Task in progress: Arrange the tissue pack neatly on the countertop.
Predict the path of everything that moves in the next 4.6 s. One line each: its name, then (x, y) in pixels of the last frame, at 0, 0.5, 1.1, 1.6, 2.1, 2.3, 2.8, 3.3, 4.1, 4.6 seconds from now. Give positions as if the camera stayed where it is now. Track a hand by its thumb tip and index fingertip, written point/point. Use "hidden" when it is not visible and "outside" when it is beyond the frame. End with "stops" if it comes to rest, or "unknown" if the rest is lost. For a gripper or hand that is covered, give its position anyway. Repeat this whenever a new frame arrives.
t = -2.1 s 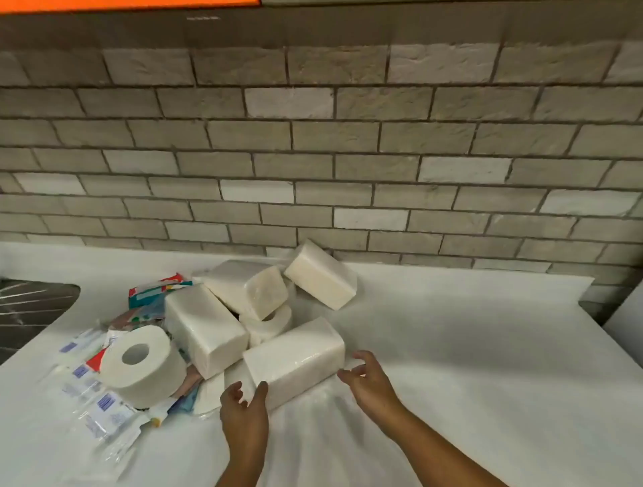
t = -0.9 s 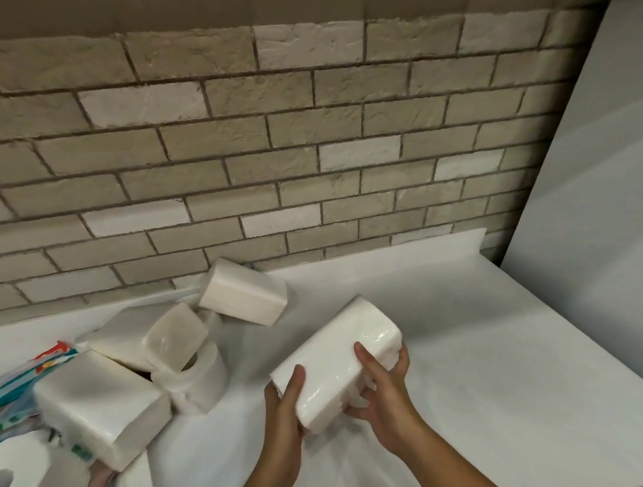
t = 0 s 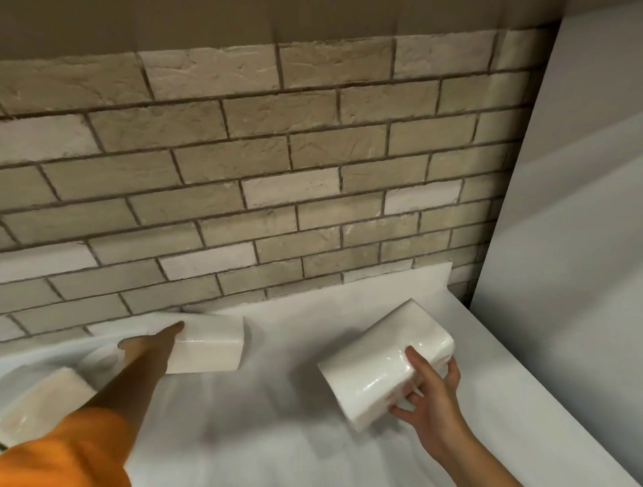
white wrapped tissue pack: (387, 363) (432, 334) (450, 302) (447, 292) (444, 285) stops
white wrapped tissue pack: (196, 342) (271, 347) (294, 360) (336, 361) (401, 357) (433, 358) (466, 328) (475, 316) (467, 318) (467, 318)
left hand: (188, 326)/(130, 349) (259, 347)/(247, 357) (292, 363)/(290, 360) (337, 365)/(331, 360) (404, 356)/(396, 356) (433, 354)/(430, 358) (390, 362)/(386, 361) (323, 380)/(331, 375) (220, 450)/(230, 443) outside
right hand: (408, 356)/(437, 343) (452, 320)/(446, 333) (468, 281)/(468, 294) (482, 280)/(473, 292) (473, 345)/(476, 359) (458, 353)/(475, 354) (479, 317)/(504, 336) (486, 298)/(499, 319) (341, 396)/(338, 389) (145, 454)/(146, 442)

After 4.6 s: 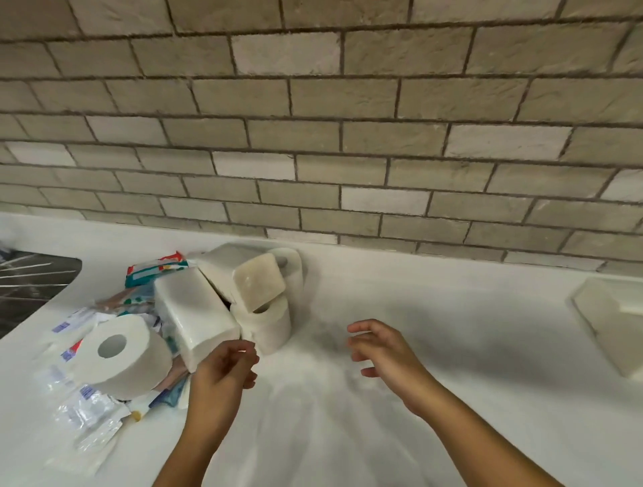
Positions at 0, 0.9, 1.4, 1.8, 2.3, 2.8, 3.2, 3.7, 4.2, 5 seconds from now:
white wrapped tissue pack: (242, 275) (242, 274) (259, 270) (340, 306) (406, 331) (483, 370) (547, 375) outside outside outside
white wrapped tissue pack: (196, 315) (197, 312) (203, 312) (222, 305) (334, 317) (411, 327) (481, 332) (527, 311) (525, 321) outside
left hand: (244, 354)/(250, 349) (212, 315)/(173, 334) (206, 310)/(170, 315) (219, 325)/(221, 310) (336, 338)/(335, 325) (433, 355)/(424, 320) (531, 365)/(500, 321) (592, 318)/(538, 303) (592, 326)/(543, 307) outside
right hand: (342, 339)/(341, 331) (217, 283)/(240, 249) (253, 262)/(278, 243) (379, 306)/(363, 306) (447, 374)/(420, 346) (554, 380)/(523, 353) (636, 370)/(602, 363) outside outside outside

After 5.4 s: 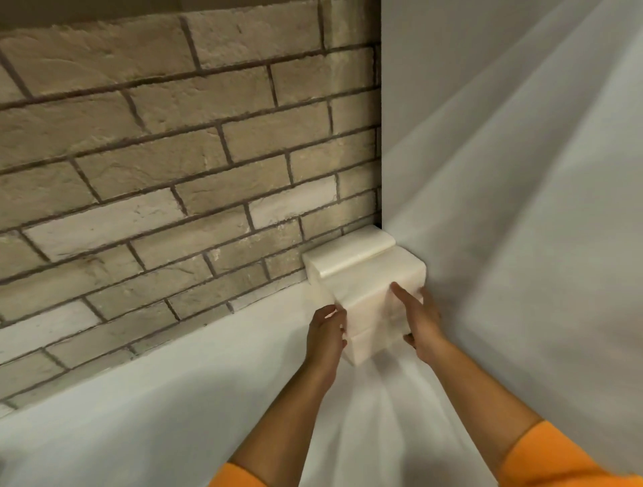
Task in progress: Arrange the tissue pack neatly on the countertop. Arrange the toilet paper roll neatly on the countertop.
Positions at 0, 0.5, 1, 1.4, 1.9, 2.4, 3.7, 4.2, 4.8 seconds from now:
left hand: (346, 315)/(344, 307) (364, 330)/(346, 315) (353, 352)/(348, 341) (286, 407)/(294, 399) outside outside outside unknown
right hand: (393, 283)/(416, 289) (389, 297)/(384, 310) (382, 323)/(377, 328) (339, 365)/(326, 369) (211, 481)/(209, 485) outside outside outside outside

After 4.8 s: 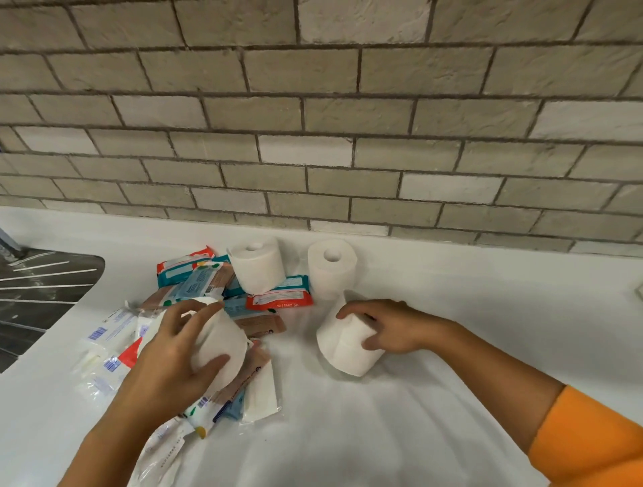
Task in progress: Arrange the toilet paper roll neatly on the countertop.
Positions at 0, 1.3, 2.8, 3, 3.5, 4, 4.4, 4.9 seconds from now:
white toilet paper roll: (199, 346) (502, 325) (595, 287) (587, 291) stops
white toilet paper roll: (352, 337) (632, 305) outside outside stops
left hand: (232, 362)/(228, 307) (549, 315)/(538, 284) (627, 306)/(628, 273) (621, 303)/(614, 285) (535, 358)/(531, 351) (397, 331)/(395, 323) (300, 302)/(296, 296) (284, 269)/(253, 250)
right hand: (370, 343)/(343, 316) outside/(627, 283) outside outside (582, 355)/(576, 344) (443, 325)/(440, 318) (367, 298)/(365, 288) (337, 288)/(327, 254)

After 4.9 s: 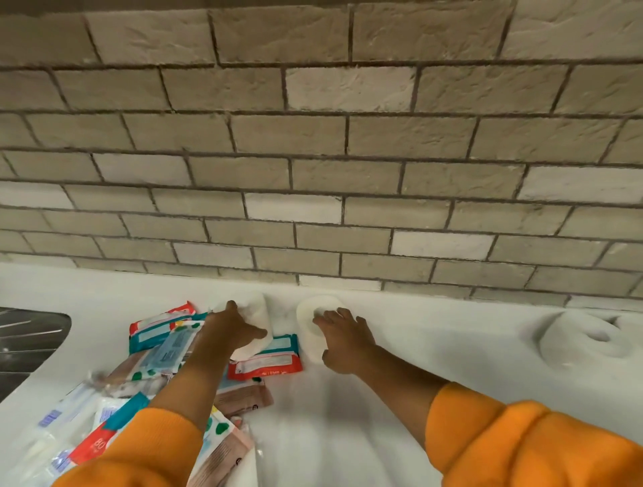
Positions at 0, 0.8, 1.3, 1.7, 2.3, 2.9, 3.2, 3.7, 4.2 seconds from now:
white toilet paper roll: (318, 326) (332, 339) (365, 377) (455, 404) outside outside outside outside outside
white toilet paper roll: (247, 324) (259, 329) (287, 344) (358, 376) (510, 345) (575, 310) (567, 309) (564, 310) (571, 311)
left hand: (269, 334)/(236, 310) (278, 340)/(254, 314) (307, 364)/(280, 334) (393, 403)/(364, 361) (596, 382)/(551, 342) outside outside outside/(634, 291) outside/(620, 288)
right hand: (327, 355)/(315, 315) (324, 355)/(330, 325) (369, 389)/(378, 367) (489, 419)/(477, 408) outside outside outside outside outside

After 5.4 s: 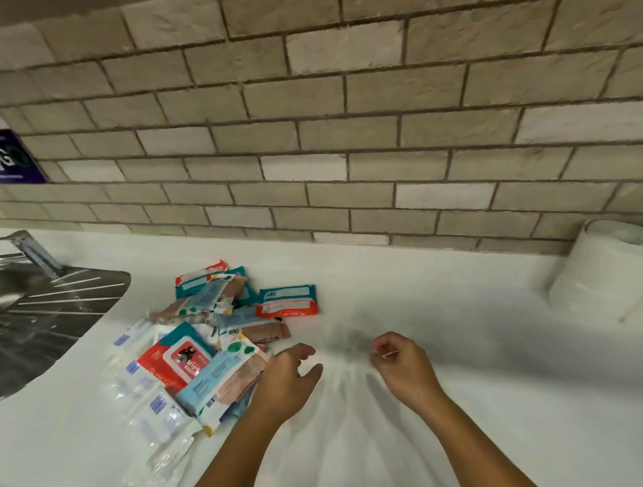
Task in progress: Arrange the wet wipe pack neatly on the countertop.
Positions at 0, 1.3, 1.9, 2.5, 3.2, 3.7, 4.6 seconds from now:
red and teal wet wipe pack: (177, 357) (193, 356) (224, 315) (300, 326) (330, 316) (326, 323) (432, 339)
red and teal wet wipe pack: (201, 278) (201, 278) (201, 278) (197, 273) (204, 279) (188, 249) (343, 301)
left hand: (322, 363)/(316, 348) (184, 353)/(176, 339) (208, 296)/(205, 287) (202, 283)/(199, 274) (211, 285)/(188, 284) (197, 240)/(198, 253) (341, 291)/(353, 281)
right hand: (374, 360)/(371, 354) (275, 372)/(274, 365) (233, 350)/(247, 324) (278, 330)/(289, 320) (310, 329)/(318, 316) (292, 335)/(315, 321) (445, 335)/(466, 325)

